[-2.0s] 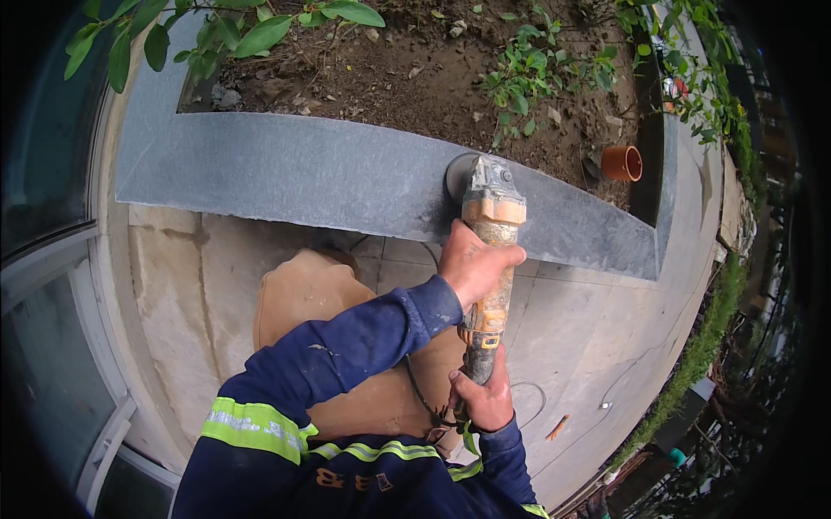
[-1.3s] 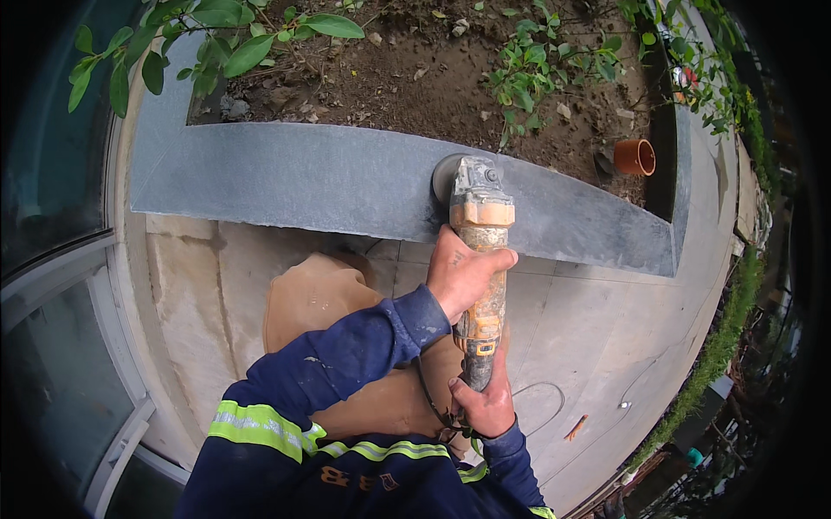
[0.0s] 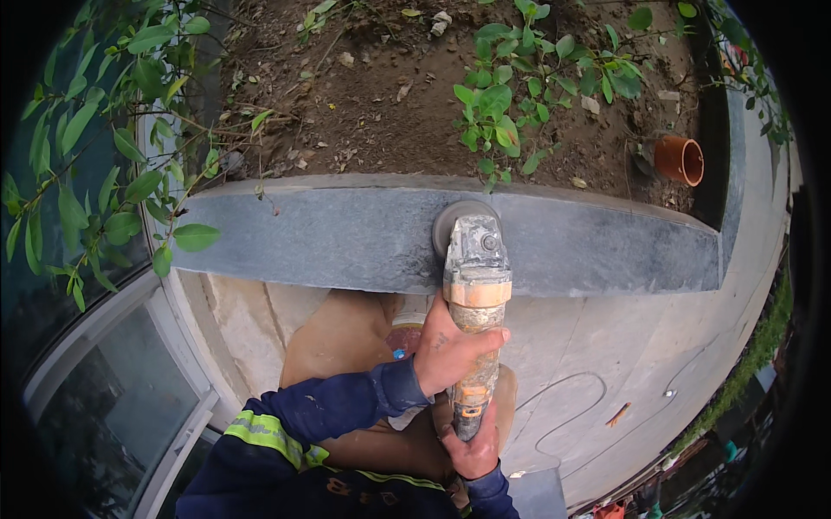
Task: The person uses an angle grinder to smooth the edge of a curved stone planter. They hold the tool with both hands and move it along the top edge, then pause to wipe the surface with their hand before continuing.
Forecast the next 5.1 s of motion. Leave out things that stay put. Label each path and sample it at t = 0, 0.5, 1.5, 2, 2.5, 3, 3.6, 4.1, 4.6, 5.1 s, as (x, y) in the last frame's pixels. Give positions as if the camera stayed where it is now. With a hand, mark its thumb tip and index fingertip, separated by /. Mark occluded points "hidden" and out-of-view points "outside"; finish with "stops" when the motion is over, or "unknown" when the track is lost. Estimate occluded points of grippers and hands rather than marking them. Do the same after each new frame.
orange and grey angle grinder: (476, 309) (472, 306) (500, 315) (509, 297) (495, 306) (498, 298) (487, 305) (491, 301) (484, 317) (497, 310)
left hand: (501, 331)/(483, 292) (506, 331)/(487, 290) (521, 334)/(508, 294) (533, 323)/(513, 283) (523, 326)/(506, 288) (524, 324)/(507, 287) (514, 327)/(504, 291) (517, 325)/(507, 288) (514, 336)/(503, 300) (522, 333)/(507, 296)
right hand: (445, 428)/(477, 389) (451, 423)/(483, 384) (460, 424)/(495, 389) (468, 418)/(496, 386) (466, 420)/(499, 383) (468, 418)/(502, 380) (462, 417)/(496, 379) (467, 418)/(497, 380) (465, 425)/(498, 387) (466, 422)/(499, 387)

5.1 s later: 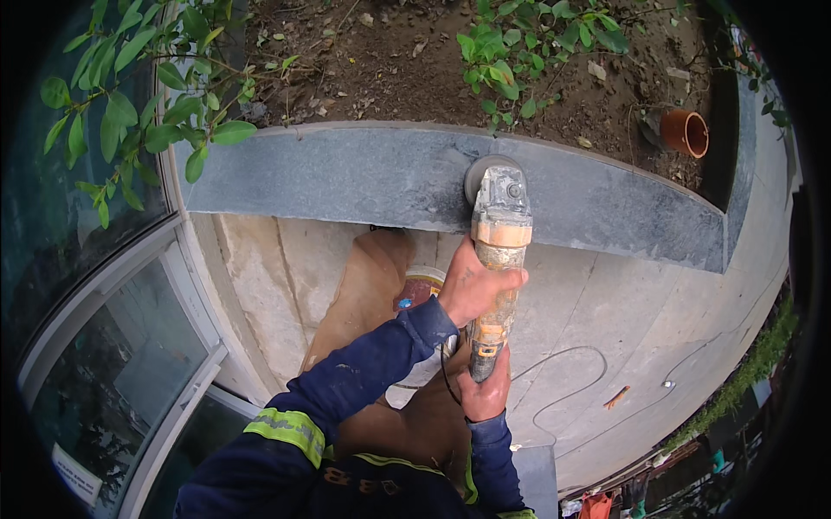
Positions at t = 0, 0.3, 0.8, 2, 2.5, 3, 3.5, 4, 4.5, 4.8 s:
orange and grey angle grinder: (500, 253) (492, 259) (504, 258) (497, 261) (506, 252) (490, 256) (499, 255) (480, 243) (457, 247) (462, 241)
left hand: (523, 273)/(510, 238) (516, 279)/(504, 242) (526, 280)/(508, 240) (523, 282)/(510, 243) (525, 276)/(513, 239) (515, 277)/(502, 241) (519, 276)/(508, 242) (501, 266)/(492, 232) (482, 267)/(477, 232) (481, 260)/(475, 226)
right hand: (466, 367)/(499, 333) (465, 365)/(497, 331) (470, 362)/(502, 330) (469, 364)/(502, 331) (468, 361)/(502, 327) (463, 361)/(497, 328) (465, 361)/(498, 326) (456, 356)/(488, 319) (446, 361)/(479, 320) (445, 358)/(478, 318)

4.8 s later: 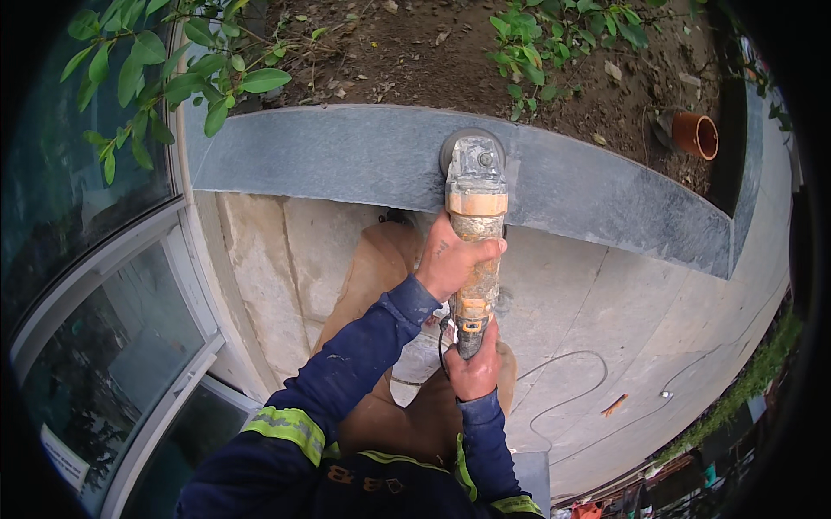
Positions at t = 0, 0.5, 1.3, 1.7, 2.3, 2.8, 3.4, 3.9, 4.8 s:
orange and grey angle grinder: (476, 228) (467, 234) (466, 225) (470, 228) (474, 235) (426, 274) (321, 311) (419, 277) (472, 246)
left hand: (497, 247)/(491, 213) (493, 248)/(487, 216) (493, 242)/(485, 213) (495, 247)/(488, 213) (496, 249)/(487, 219) (447, 306)/(448, 264) (333, 344)/(341, 287) (443, 310)/(443, 272) (486, 269)/(476, 230)
right hand: (453, 350)/(489, 309) (450, 352)/(486, 312) (451, 346)/(486, 304) (454, 350)/(489, 308) (455, 349)/(489, 308) (449, 390)/(481, 347) (502, 159)/(533, 126) (434, 382)/(480, 322) (433, 346)/(479, 310)

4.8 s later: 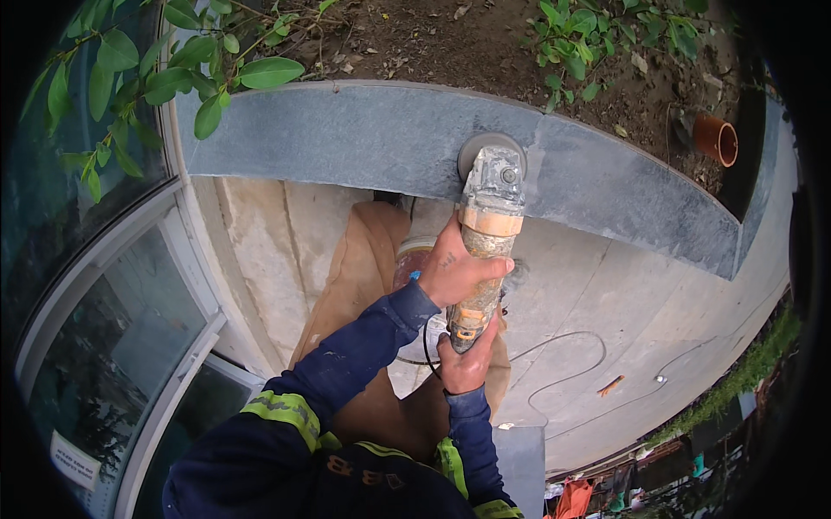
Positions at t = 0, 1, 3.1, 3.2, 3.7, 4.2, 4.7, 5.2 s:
orange and grey angle grinder: (490, 236) (467, 223) (448, 219) (459, 223) (456, 226) (456, 220) (461, 214) (444, 207)
left hand: (506, 263)/(496, 220) (493, 246)/(480, 207) (476, 239)/(470, 209) (483, 244)/(476, 211) (480, 245)/(475, 212) (482, 241)/(476, 210) (481, 234)/(477, 204) (468, 229)/(465, 201)
right hand: (446, 335)/(493, 301) (442, 322)/(486, 288) (435, 322)/(475, 285) (439, 324)/(481, 288) (436, 327)/(478, 292) (440, 322)/(480, 285) (442, 319)/(482, 282) (435, 316)/(473, 279)

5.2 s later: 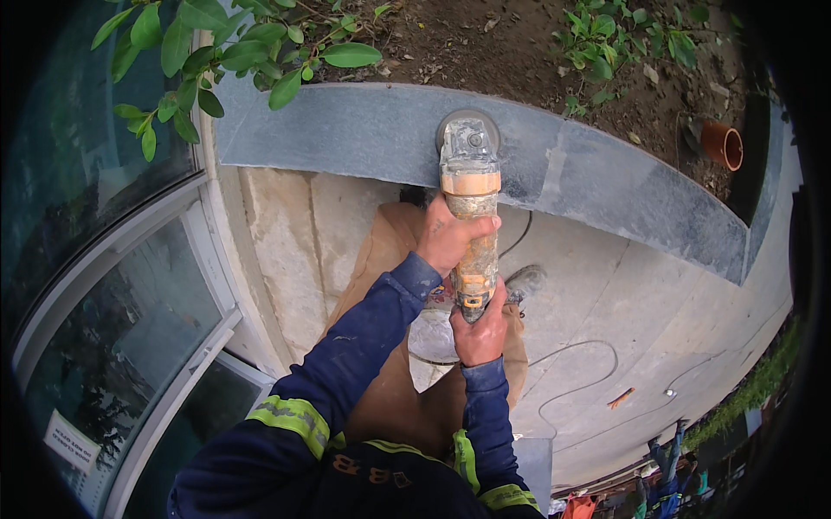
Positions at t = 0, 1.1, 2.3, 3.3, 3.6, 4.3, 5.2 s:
orange and grey angle grinder: (471, 204) (484, 230) (498, 229) (502, 228) (486, 240) (498, 223) (505, 228)
left hand: (494, 223)/(491, 198) (509, 251)/(498, 218) (517, 250)/(511, 220) (519, 252)/(512, 220) (507, 257)/(503, 231) (523, 245)/(514, 213) (527, 243)/(517, 215)
right hand: (458, 309)/(496, 274) (465, 325)/(504, 293) (474, 322)/(513, 293) (478, 320)/(517, 292) (474, 328)/(511, 298) (476, 316)/(515, 288) (477, 318)/(517, 290)

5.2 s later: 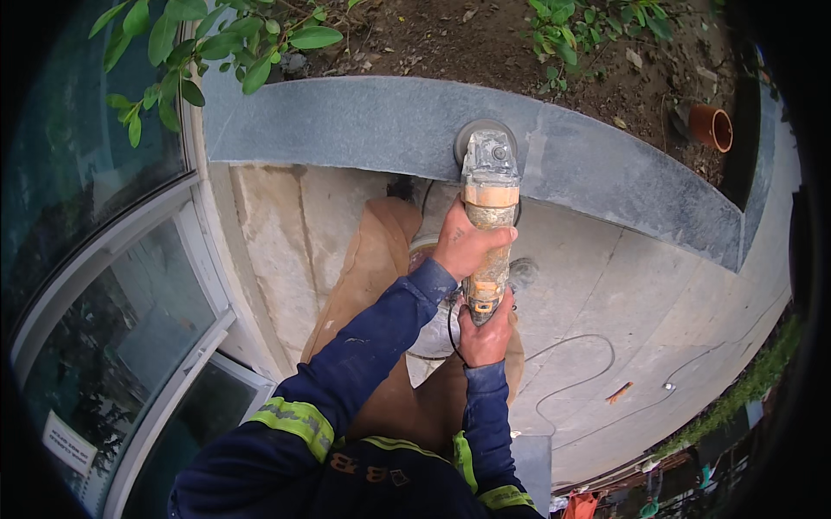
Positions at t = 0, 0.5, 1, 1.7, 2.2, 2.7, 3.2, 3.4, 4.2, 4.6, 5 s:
orange and grey angle grinder: (490, 214) (493, 203) (491, 213) (496, 202) (495, 208) (506, 205) (511, 195) (505, 199) (509, 188) (502, 191) (508, 195)
left hand: (512, 228)/(501, 200) (516, 222)/(508, 195) (518, 229)/(504, 198) (522, 223)/(509, 193) (521, 223)/(507, 191) (529, 220)/(516, 189) (533, 215)/(518, 182) (530, 219)/(516, 186) (536, 208)/(521, 176) stops

